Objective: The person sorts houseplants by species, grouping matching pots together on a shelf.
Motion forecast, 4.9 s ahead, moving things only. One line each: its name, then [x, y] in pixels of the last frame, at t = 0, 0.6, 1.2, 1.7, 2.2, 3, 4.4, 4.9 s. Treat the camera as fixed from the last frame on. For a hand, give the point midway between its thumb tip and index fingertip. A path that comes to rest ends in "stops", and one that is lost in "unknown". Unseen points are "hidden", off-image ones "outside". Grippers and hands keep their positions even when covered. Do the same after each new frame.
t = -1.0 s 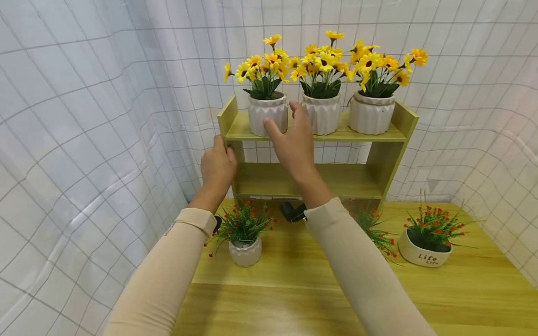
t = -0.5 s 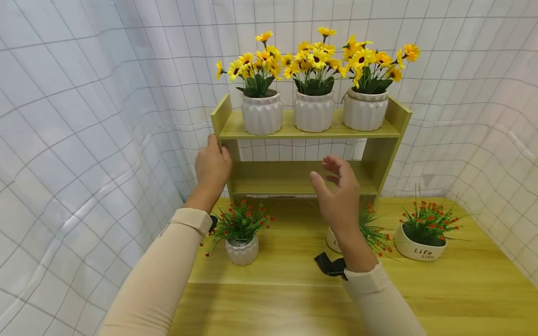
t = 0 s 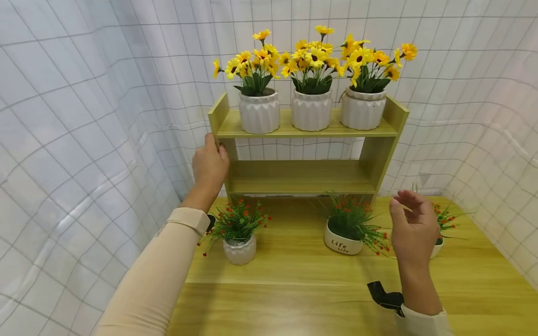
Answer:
oval white 'Life' pot with red-flowered grass: [439, 233] [439, 233] [439, 233] [420, 232] [417, 229] [416, 228] [414, 196] [374, 186]
right hand: [389, 195] [453, 232] [429, 244] [423, 240] [418, 237] [417, 235] [411, 206] [376, 192]

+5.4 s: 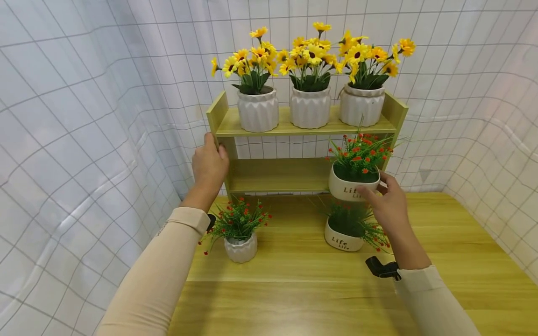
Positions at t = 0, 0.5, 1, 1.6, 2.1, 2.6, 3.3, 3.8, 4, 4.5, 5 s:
oval white 'Life' pot with red-flowered grass: [356, 173] [349, 168] [347, 163] stops
right hand: [359, 177] [353, 171] [349, 166] [351, 162] [383, 179] [344, 223] [316, 251] [340, 245] [345, 240] [347, 230] [344, 230]

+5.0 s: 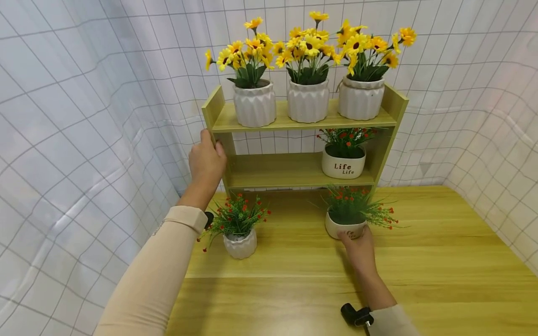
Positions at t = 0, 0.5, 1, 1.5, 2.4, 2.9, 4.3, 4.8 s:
oval white 'Life' pot with leaning red-flowered grass: [348, 216] [347, 212] [347, 211] [347, 217] [344, 223] [339, 205] [299, 167] [298, 164]
right hand: [344, 225] [338, 217] [341, 214] [343, 218] [342, 226] [338, 210] [295, 170] [295, 167]

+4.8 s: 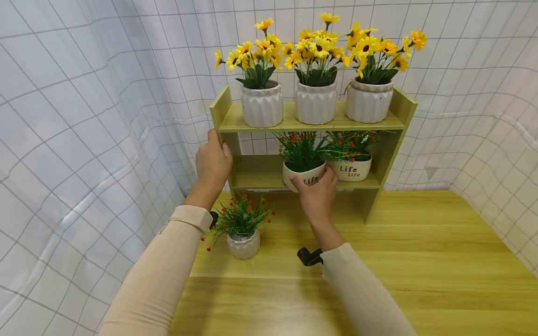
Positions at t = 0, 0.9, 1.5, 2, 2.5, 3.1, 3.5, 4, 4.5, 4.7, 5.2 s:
right hand: [300, 168] [302, 162] [303, 162] [295, 187] [265, 226] [237, 241] [235, 240] [234, 232] [234, 229] [236, 230] [241, 231]

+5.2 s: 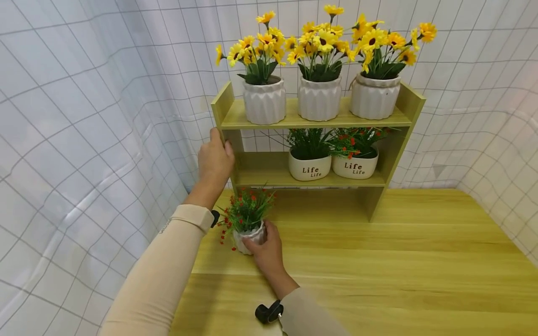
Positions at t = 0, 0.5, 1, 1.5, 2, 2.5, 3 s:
ribbed white pot with red-flowered grass: [248, 226] [248, 224] [254, 225] [267, 219] [278, 197] [269, 177] [263, 168]
right hand: [244, 228] [245, 228] [248, 228] [262, 224] [273, 201] [263, 182] [258, 172]

